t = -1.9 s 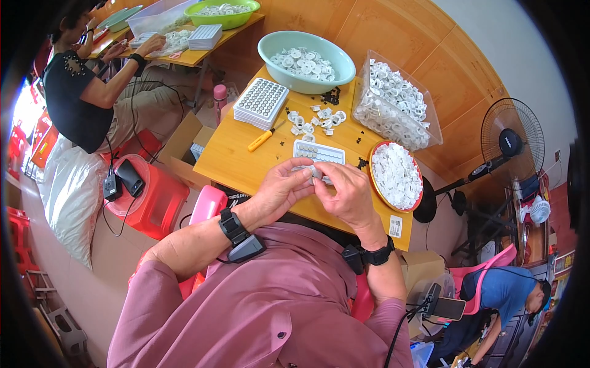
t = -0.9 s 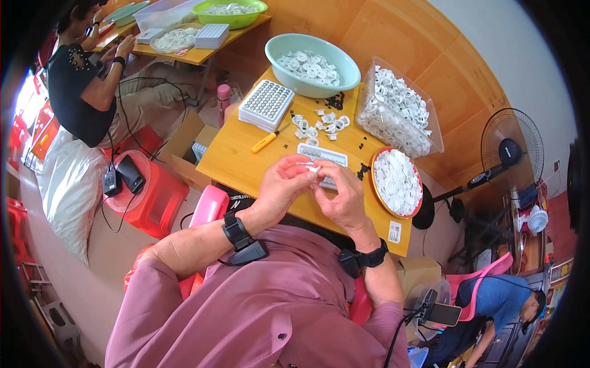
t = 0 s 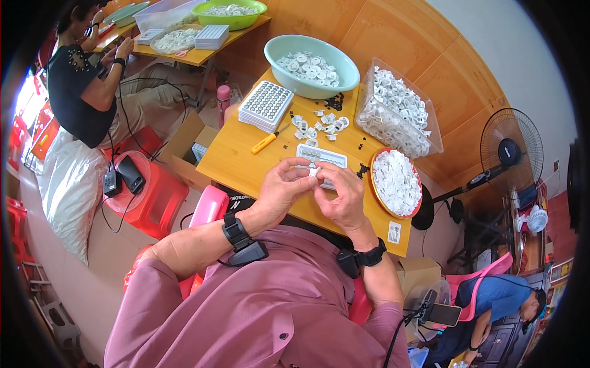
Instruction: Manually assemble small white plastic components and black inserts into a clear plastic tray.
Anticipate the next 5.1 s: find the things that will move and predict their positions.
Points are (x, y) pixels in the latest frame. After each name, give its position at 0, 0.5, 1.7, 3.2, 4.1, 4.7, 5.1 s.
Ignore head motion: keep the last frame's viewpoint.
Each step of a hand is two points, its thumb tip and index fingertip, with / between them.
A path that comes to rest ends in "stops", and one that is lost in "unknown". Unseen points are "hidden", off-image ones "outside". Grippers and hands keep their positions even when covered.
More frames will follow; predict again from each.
left hand: (312, 178)/(308, 162) (314, 178)/(311, 160) (272, 330)/(292, 318) (298, 250)/(298, 248) (302, 255)/(303, 252) (312, 249)/(310, 246) (313, 241)/(312, 238)
right hand: (317, 183)/(320, 173) (325, 177)/(325, 164) (335, 356)/(327, 358) outside (143, 354)/(135, 349) outside outside

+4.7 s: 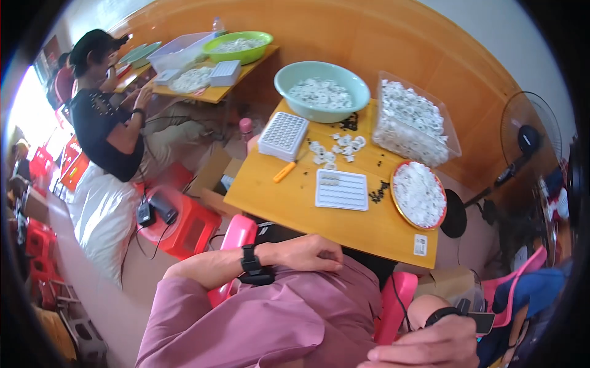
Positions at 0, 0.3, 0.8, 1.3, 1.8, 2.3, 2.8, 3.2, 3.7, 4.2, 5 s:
white plastic socket housing: (330, 167) (330, 167) (330, 167) (330, 167) (341, 160) (329, 191) (307, 173) (312, 177) (318, 183) (323, 187) (324, 191)
left hand: (335, 267)/(335, 265) (336, 260)/(336, 257) (339, 255)/(338, 253) (354, 226)/(352, 231) (334, 209)/(340, 210) (317, 186)/(330, 181) (298, 171)/(308, 166) (301, 174)/(312, 169) (307, 178)/(319, 174) (312, 184)/(323, 180) (317, 188)/(327, 184)
right hand: outside outside outside (333, 152)/(330, 148) (349, 159)/(350, 158) (337, 188)/(336, 188) (345, 186)/(337, 178) (352, 188)/(345, 185) (347, 188)/(347, 186) (338, 191)/(339, 188) (332, 192)/(332, 191)

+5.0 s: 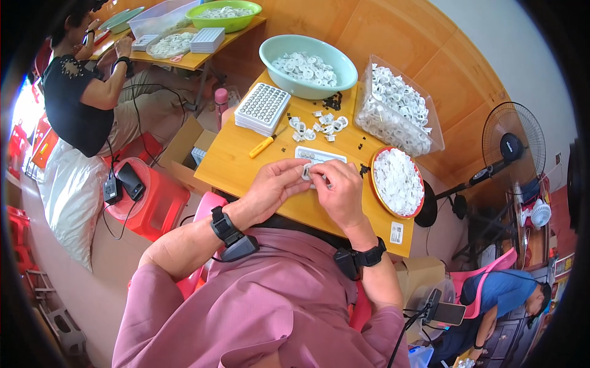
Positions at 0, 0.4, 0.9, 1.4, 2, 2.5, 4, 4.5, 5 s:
right hand: (316, 173)/(316, 172) (315, 175)/(315, 172) (330, 170)/(329, 166) (326, 169)/(327, 167) (316, 174)/(317, 172) (310, 174)/(312, 171) stops

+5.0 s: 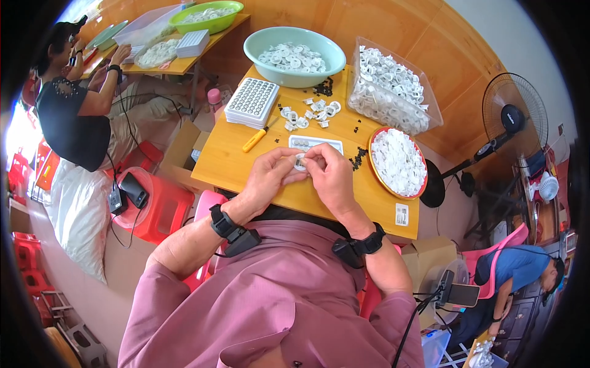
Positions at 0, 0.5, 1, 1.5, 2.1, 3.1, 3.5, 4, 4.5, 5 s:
small white plastic cover: hidden hidden hidden hidden (382, 143) (316, 159) (313, 161) (310, 161) (308, 162) (305, 162)
left hand: (292, 156)/(302, 154) (298, 163)/(298, 159) (292, 154)/(297, 152) (286, 151)/(297, 151) (286, 151)/(298, 151) (298, 159)/(311, 158) (298, 160)/(310, 157) (299, 160)/(311, 157) stops
right hand: (307, 158)/(309, 156) (389, 144)/(389, 142) (385, 166)/(386, 162) (384, 162)/(385, 157) (384, 147)/(382, 144) (320, 163)/(317, 155) (315, 164)/(315, 160) (318, 165)/(316, 161) (315, 165)/(314, 160) (312, 163)/(313, 159)

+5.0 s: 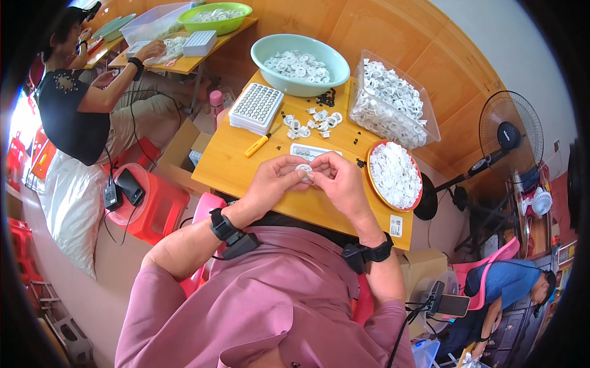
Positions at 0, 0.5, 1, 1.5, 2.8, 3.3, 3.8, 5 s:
white plastic socket housing: (304, 172) (305, 176) (309, 170) (310, 175) (304, 168) (312, 161) hidden hidden
left hand: (304, 171)/(309, 165) (304, 173)/(305, 170) (298, 162)/(309, 163) (300, 165)/(311, 165) (298, 165)/(301, 160) (300, 162)/(307, 164) (300, 163)/(305, 166) (271, 142)/(283, 136)
right hand: (312, 172)/(314, 168) (309, 176)/(308, 172) (316, 171)/(317, 164) (311, 176)/(312, 167) (306, 177)/(307, 167) (324, 148)/(320, 140) (333, 126)/(337, 128) (324, 153)/(319, 149)

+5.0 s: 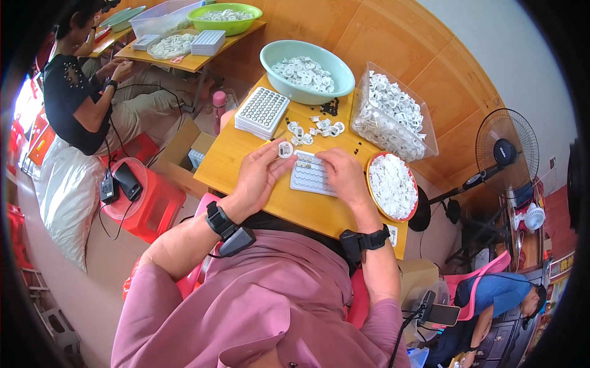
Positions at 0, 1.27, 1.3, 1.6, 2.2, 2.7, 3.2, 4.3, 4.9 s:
white plastic socket housing: (286, 149) (303, 169) (303, 170) (304, 170) (304, 171) (302, 168) (301, 166) (302, 169) (299, 171)
left hand: (276, 146)/(287, 141) (293, 165)/(305, 161) (294, 165)/(305, 161) (294, 165)/(307, 162) (297, 168)/(308, 164) (294, 164)/(305, 161) (291, 161)/(303, 159) (294, 165)/(305, 161) (291, 167)/(301, 163)
right hand: (326, 161)/(321, 156) (324, 171)/(323, 167) (323, 171)/(322, 168) (314, 171)/(315, 171) (312, 173)/(313, 174) (326, 164)/(327, 162) (313, 173)/(311, 172) (311, 171)/(311, 169) (307, 171)/(307, 170)

